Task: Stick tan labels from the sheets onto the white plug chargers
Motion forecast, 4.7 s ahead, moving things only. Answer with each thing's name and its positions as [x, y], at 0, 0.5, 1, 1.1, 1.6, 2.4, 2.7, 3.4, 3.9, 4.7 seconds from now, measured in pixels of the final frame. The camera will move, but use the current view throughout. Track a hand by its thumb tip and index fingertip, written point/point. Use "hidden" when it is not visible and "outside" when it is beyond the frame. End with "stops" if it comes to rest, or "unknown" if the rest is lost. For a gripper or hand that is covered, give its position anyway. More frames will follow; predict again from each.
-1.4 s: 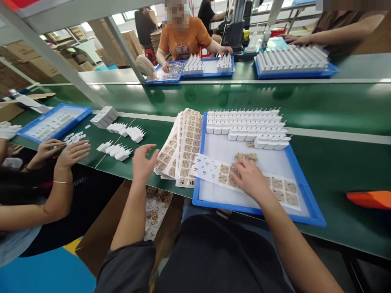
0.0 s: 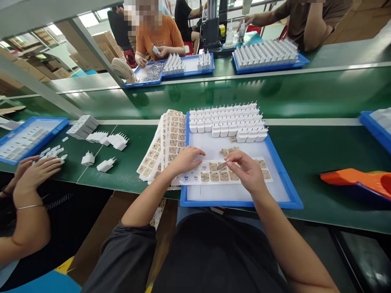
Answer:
white plug charger: [216, 132] [215, 131] [213, 166] [214, 166] [212, 170] stops
tan label: [222, 164] [220, 162] [222, 179] [219, 178] [219, 169] [216, 169] [215, 170] [213, 168] [210, 167] [213, 172]
left hand: [201, 159]/[204, 154] [214, 136]/[217, 130] [213, 171]/[211, 161] [213, 170]/[214, 161] [214, 177]/[212, 162] [215, 177]/[214, 163] [214, 177]/[214, 163] [213, 175]/[211, 164] [211, 176]/[206, 162] [213, 177]/[211, 168]
right hand: [227, 162]/[227, 162] [226, 160]/[225, 161] [226, 174]/[225, 174] [225, 172]/[224, 172] [224, 163]/[224, 162] [221, 164]/[222, 164] [219, 166]/[220, 164] [209, 175]/[212, 163] [213, 171]/[208, 160] [218, 165]/[215, 163]

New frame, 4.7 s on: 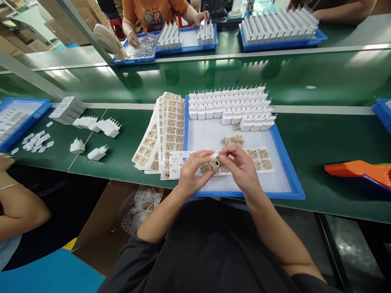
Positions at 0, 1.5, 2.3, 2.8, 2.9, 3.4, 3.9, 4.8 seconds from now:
white plug charger: [214, 162] [117, 147] [91, 152] stops
tan label: hidden hidden hidden hidden hidden hidden [210, 166] [218, 153]
left hand: [215, 169]/[214, 159] [123, 152]/[114, 145] [180, 153]/[180, 146] [205, 164]/[201, 159] [205, 163]/[201, 157] [201, 163]/[198, 156] [204, 174]/[205, 157] [206, 161]/[204, 145]
right hand: [221, 157]/[219, 154] [232, 145]/[230, 137] [216, 157]/[213, 155] [214, 161]/[211, 160] [210, 165]/[206, 166] [211, 170]/[208, 172] [207, 174]/[210, 168] [224, 155]/[222, 147]

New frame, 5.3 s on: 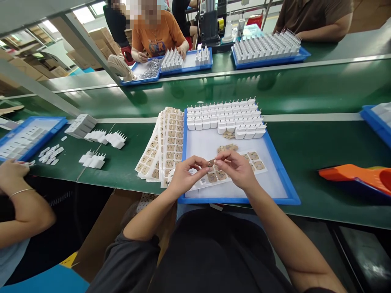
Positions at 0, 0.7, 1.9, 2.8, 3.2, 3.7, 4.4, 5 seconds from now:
white plug charger: [222, 128] [222, 128] [208, 167] stops
tan label: [211, 163] [215, 161] [213, 167] [209, 168] [209, 168] [209, 168] [209, 166] [207, 171]
left hand: [210, 168]/[208, 166] [221, 132]/[226, 119] [209, 173]/[209, 160] [210, 172]/[210, 159] [209, 172]/[210, 159] [209, 172]/[209, 160] [208, 172]/[207, 162] [210, 173]/[207, 166]
right hand: [217, 162]/[215, 160] [221, 157]/[222, 159] [217, 162]/[218, 163] [214, 163]/[216, 163] [212, 163]/[215, 162] [212, 163]/[215, 164] [205, 173]/[210, 161] [208, 167]/[212, 165]

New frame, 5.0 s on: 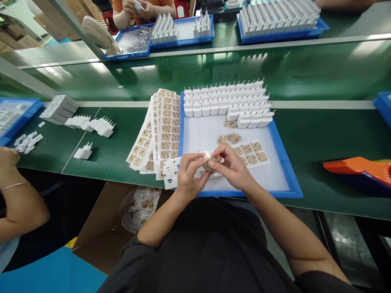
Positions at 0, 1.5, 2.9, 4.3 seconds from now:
white plug charger: [208, 163] [207, 166] [78, 154] [86, 155]
tan label: [208, 165] [209, 165] [223, 140] hidden
left hand: [211, 166]/[208, 160] [209, 169]/[208, 160] [93, 152]/[81, 154] [201, 161]/[189, 152]
right hand: [210, 161]/[213, 159] [214, 158]/[212, 158] [223, 145]/[220, 143] [212, 151]/[204, 147]

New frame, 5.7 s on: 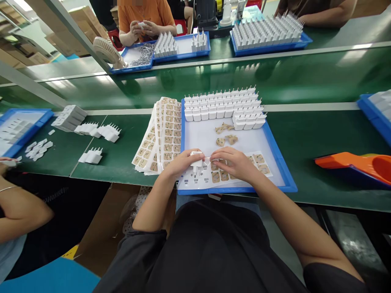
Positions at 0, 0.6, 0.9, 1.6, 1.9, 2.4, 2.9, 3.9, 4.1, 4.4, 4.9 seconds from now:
white plug charger: [197, 158] [198, 159] [204, 163] [205, 167] [205, 167] [205, 167] [204, 167] [205, 165] [205, 167] [205, 171] [206, 174]
tan label: [214, 164] [231, 152] [212, 167] [211, 167] [209, 167] [207, 167] [206, 168] [205, 166] [206, 168] [206, 174] [207, 176]
left hand: [206, 154]/[203, 161] [210, 163]/[205, 157] [213, 169]/[206, 157] [217, 174]/[205, 159] [216, 174]/[205, 159] [217, 173]/[206, 160] [216, 173]/[205, 159] [215, 171]/[201, 162] [214, 170]/[203, 164] [211, 170]/[203, 170] [216, 177]/[204, 169]
right hand: [214, 162]/[210, 162] [230, 153]/[229, 154] [216, 162]/[218, 162] [215, 161]/[217, 160] [214, 161]/[217, 160] [213, 161]/[216, 161] [208, 162]/[213, 161] [205, 170]/[207, 161] [202, 172]/[208, 164] [207, 167]/[208, 166] [210, 166]/[209, 167]

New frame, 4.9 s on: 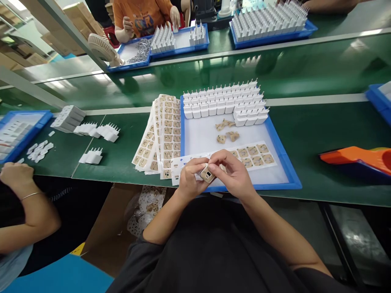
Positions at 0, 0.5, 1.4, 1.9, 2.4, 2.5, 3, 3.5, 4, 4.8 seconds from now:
white strip of tan labels: [224, 163] [224, 163] [228, 168] [216, 156] [213, 156] [211, 157] [199, 160] stops
white plug charger: [207, 173] [169, 152] [89, 155] stops
white plug charger: hidden hidden hidden hidden hidden hidden [243, 118] [242, 118] [210, 151] [207, 159]
tan label: [208, 175] [230, 132] hidden hidden hidden hidden hidden hidden hidden hidden
tan label: hidden hidden hidden hidden [210, 165] [210, 166] [218, 159] [227, 161] [221, 161] [215, 167]
left hand: [218, 175]/[205, 168] [178, 153]/[169, 146] [115, 144]/[103, 144] [203, 161]/[190, 145] [208, 157]/[197, 145] [206, 155]/[196, 145] [183, 144]/[148, 126] [239, 122]/[244, 115] [205, 156]/[201, 140] [209, 167]/[204, 150]
right hand: [211, 165]/[210, 165] [229, 136]/[229, 130] [217, 157]/[216, 158] [219, 143]/[219, 144] [213, 160]/[209, 161] [213, 163]/[210, 164] [225, 157]/[224, 159] [228, 158]/[227, 160] [228, 163]/[226, 163] [220, 158]/[221, 159]

